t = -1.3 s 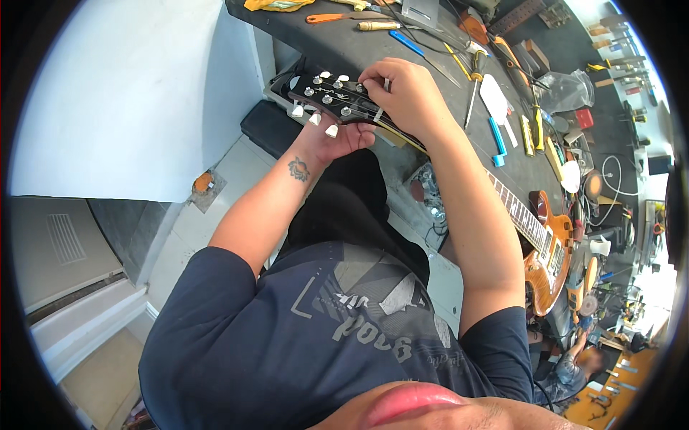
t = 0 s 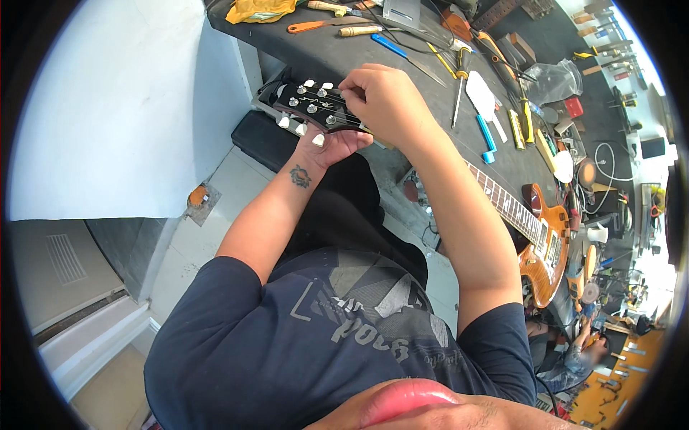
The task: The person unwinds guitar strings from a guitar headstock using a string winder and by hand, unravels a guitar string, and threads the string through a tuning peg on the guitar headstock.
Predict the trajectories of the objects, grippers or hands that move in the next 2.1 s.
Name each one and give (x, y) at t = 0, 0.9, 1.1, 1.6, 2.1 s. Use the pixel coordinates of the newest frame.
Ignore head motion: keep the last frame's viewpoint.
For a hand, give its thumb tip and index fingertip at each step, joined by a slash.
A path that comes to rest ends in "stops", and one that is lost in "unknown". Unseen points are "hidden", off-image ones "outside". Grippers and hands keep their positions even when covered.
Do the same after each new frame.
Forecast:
orange electric guitar: (506, 204) (507, 204) (507, 204) (534, 221) (379, 134)
right hand: (349, 90)/(348, 83) (360, 91)/(357, 91) (355, 96)/(351, 94) (378, 109)/(363, 98) (398, 126)/(377, 92)

